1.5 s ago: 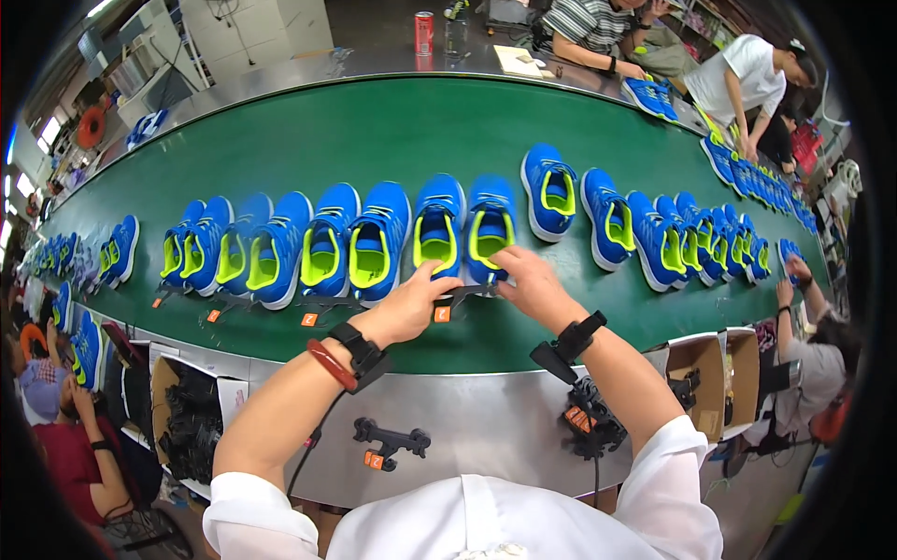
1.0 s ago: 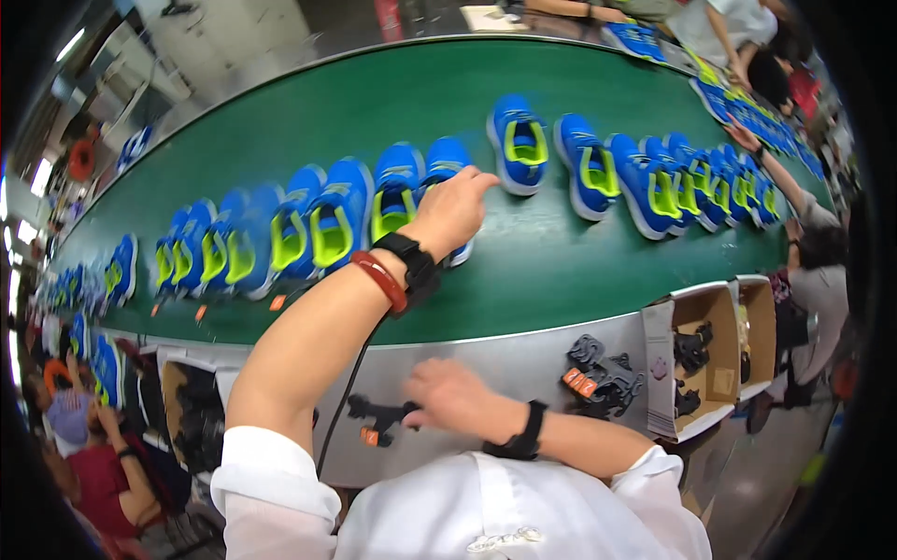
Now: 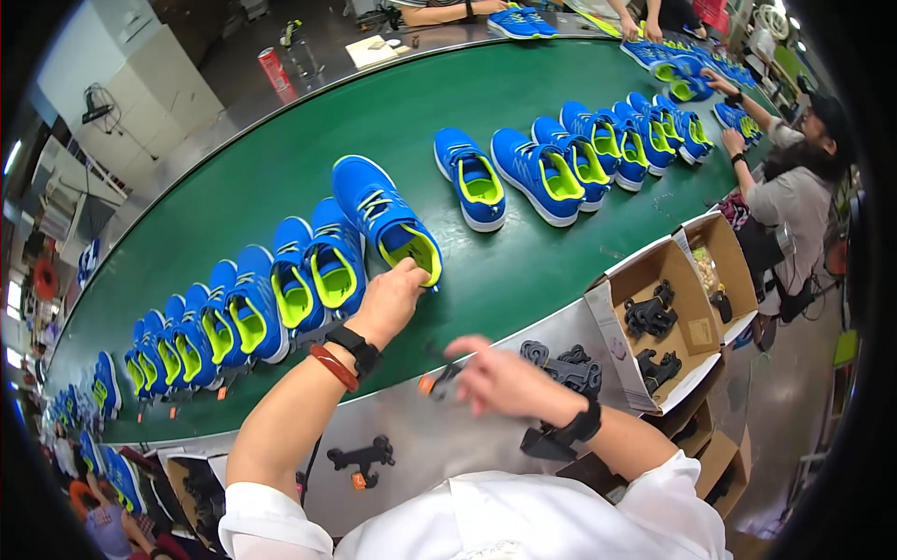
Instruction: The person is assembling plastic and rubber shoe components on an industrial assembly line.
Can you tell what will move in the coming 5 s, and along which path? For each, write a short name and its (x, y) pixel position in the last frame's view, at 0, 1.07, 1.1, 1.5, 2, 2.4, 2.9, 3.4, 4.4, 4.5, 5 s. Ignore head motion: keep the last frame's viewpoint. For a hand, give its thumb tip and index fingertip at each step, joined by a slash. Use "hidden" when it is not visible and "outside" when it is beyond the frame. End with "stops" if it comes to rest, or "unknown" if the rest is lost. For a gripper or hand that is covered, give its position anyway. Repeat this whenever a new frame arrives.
blue sneaker with lime lining: (385, 221) (387, 234) (390, 234) (387, 242) (382, 240) (387, 238) (382, 247) (370, 239) (347, 237) (347, 241) (357, 255)
blue sneaker with lime lining: (469, 178) (469, 178) (469, 178) (458, 184) (450, 204) (452, 202) (462, 227) (455, 246) stops
black shoe hanger with orange tag: (446, 379) (429, 318) (433, 317) (430, 274) (433, 277) (435, 282) (396, 313) hidden hidden hidden (373, 315)
small white cardboard box: (653, 322) (653, 322) (653, 322) (653, 322) (653, 322) (653, 322) (653, 322) (653, 322) (679, 322) (683, 336) (675, 324)
left hand: (420, 287)/(424, 280) (410, 293)/(428, 263) (413, 299)/(430, 273) (409, 297)/(424, 274) (416, 293)/(423, 279) (409, 296)/(419, 286) (392, 312)/(408, 297) (373, 289)/(374, 285) (349, 284)/(358, 279) (349, 287)/(357, 278) (342, 319)/(367, 284)
right hand: (465, 376)/(453, 358) (450, 302)/(439, 302) (450, 299)/(441, 300) (481, 235)/(477, 218) (462, 270)/(467, 254) (451, 271)/(454, 263) (456, 288)/(451, 260) (696, 353)/(726, 350) (676, 372)/(664, 366) (678, 389)/(668, 381) (691, 393)/(685, 377)

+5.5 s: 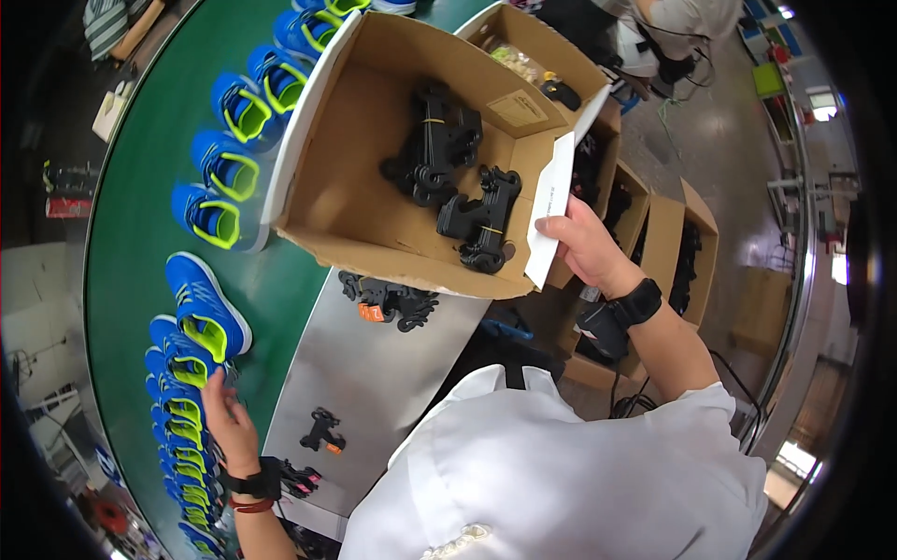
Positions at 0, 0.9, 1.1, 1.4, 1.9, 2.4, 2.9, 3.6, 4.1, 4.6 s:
small white cardboard box: (421, 157) (585, 267) (618, 292) (637, 265) (648, 250) (634, 248) (642, 252) (636, 246) stops
bundle of black hangers: hidden hidden hidden hidden (674, 305) (676, 302) (695, 302) (651, 257) stops
bundle of black hangers: hidden hidden hidden hidden hidden hidden hidden (656, 301) (670, 301) (635, 229)
left hand: (227, 405)/(219, 373) (488, 286)/(465, 242) (549, 277)/(535, 238) (612, 255)/(608, 224) (649, 245)/(637, 222) (642, 234)/(635, 229) (648, 234)/(637, 224) (639, 228)/(633, 226) stops
right hand: (539, 221)/(527, 205) (624, 328)/(618, 305) (645, 337)/(638, 317) (676, 297)/(664, 296) (664, 313)/(680, 306) (656, 307)/(673, 296) (689, 298)/(693, 298) (649, 303)/(664, 290) (672, 298)/(675, 300) (660, 281)/(665, 281)

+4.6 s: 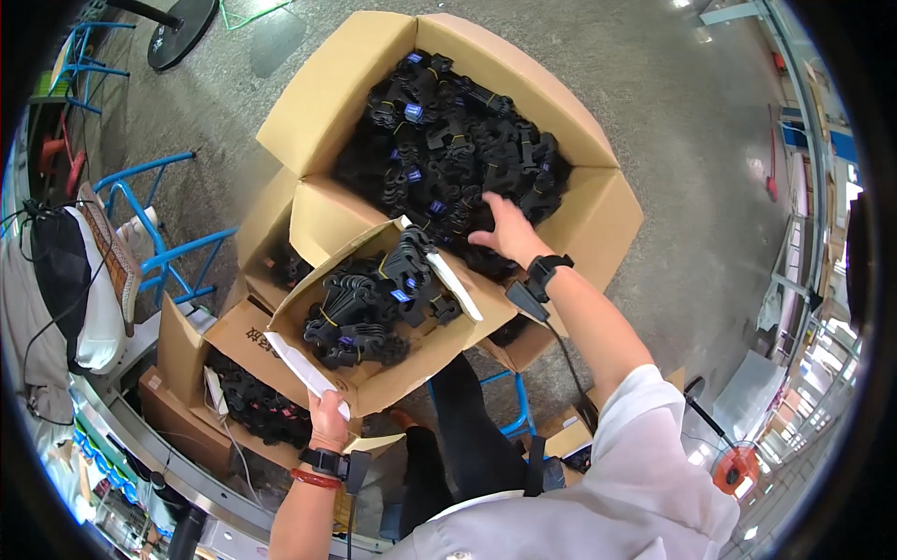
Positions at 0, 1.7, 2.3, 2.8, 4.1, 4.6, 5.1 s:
small white cardboard box: (381, 316) (396, 303) (382, 330) (389, 336) (386, 317) (397, 316) (397, 315)
bundle of black hangers: (469, 217) (377, 331) (365, 358) (372, 366) (369, 356) stops
bundle of black hangers: hidden hidden (412, 76) (415, 77) (381, 309) (407, 314) (405, 311)
bundle of black hangers: hidden hidden hidden hidden hidden (461, 123) (481, 155)
left hand: (333, 390)/(332, 377) (355, 378)/(340, 348) (345, 404)/(330, 374) (348, 407)/(334, 376) (355, 384)/(345, 356) stops
right hand: (476, 235)/(485, 204) (413, 380)/(393, 311) (418, 141)/(417, 78) (418, 102)/(401, 74) (435, 313)/(403, 291) (429, 130)/(452, 98) (468, 148)/(472, 143)

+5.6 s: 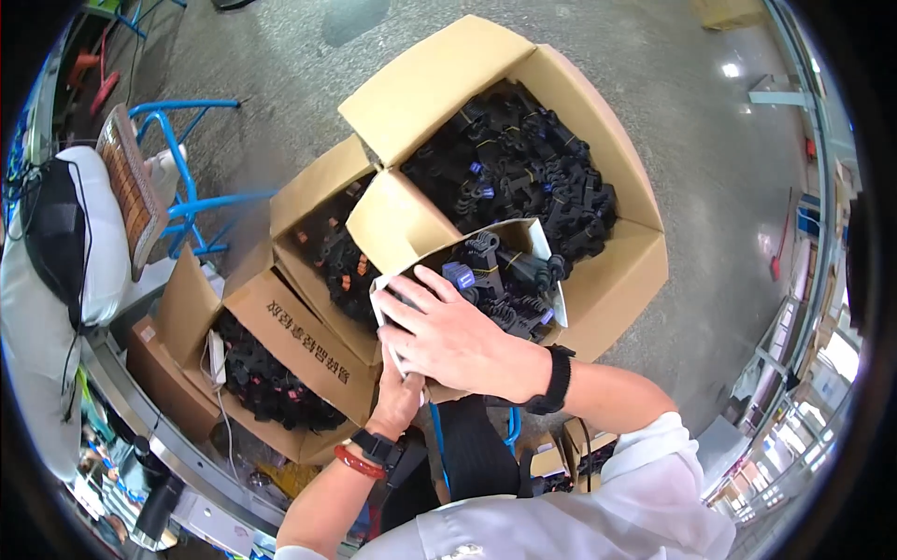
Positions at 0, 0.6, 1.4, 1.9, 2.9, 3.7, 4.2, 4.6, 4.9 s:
small white cardboard box: (474, 298) (447, 324) (447, 320) (451, 311) (561, 242) (545, 211) (545, 211) hidden hidden
bundle of black hangers: (491, 287) (466, 317) (471, 309) hidden hidden hidden hidden hidden hidden
bundle of black hangers: (406, 311) (405, 349) (405, 335) (415, 334) (524, 235) (508, 201) hidden hidden hidden
bundle of black hangers: hidden (499, 136) (563, 224) (500, 291) (599, 235) (575, 198) hidden hidden hidden
left hand: (415, 370)/(397, 330) (399, 389)/(385, 354) (405, 385)/(393, 347) (408, 382)/(401, 344) (495, 274)/(494, 221) (462, 358)/(467, 337) (398, 493)/(397, 481) (446, 510)/(443, 501) (439, 533)/(437, 527)
right hand: (409, 351)/(399, 321) (480, 161)/(508, 114) (588, 244)/(590, 189) (526, 332)/(515, 301) (638, 239)/(618, 225) (615, 237)/(620, 221) (344, 496)/(340, 499) outside outside

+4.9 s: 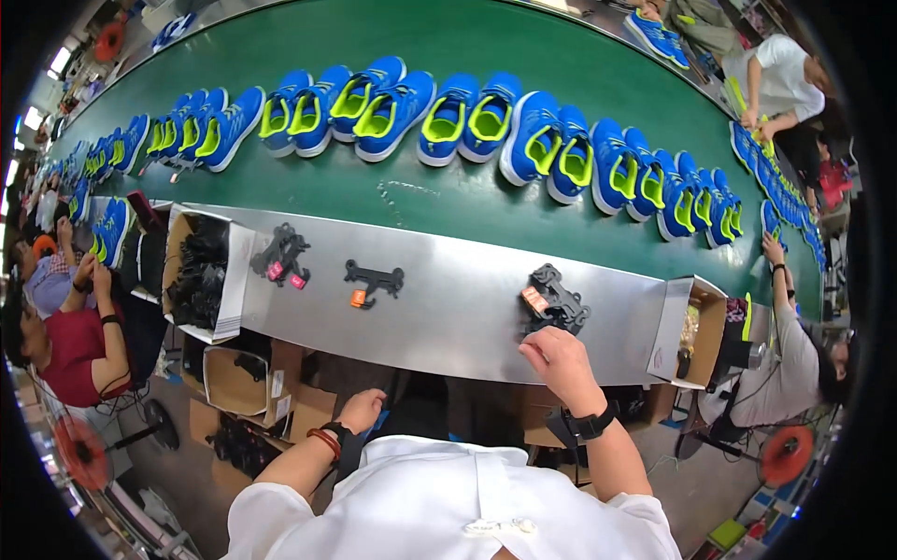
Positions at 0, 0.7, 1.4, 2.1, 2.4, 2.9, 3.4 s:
black shoe hanger with orange tag: (374, 281) (383, 286) (283, 162) (267, 172) (268, 164) (279, 154) (280, 166)
left hand: (380, 399)/(384, 395) (265, 242)/(275, 233) (273, 149)/(280, 146) (273, 157)/(279, 154) (271, 161)/(289, 146) (265, 166)/(278, 160) (263, 174)/(284, 158)
right hand: (523, 350)/(529, 344) (406, 297)/(405, 279) (292, 176)/(306, 160) (278, 187)/(290, 174) (285, 159)/(285, 165) (307, 160)/(308, 148) (315, 160)/(311, 148)

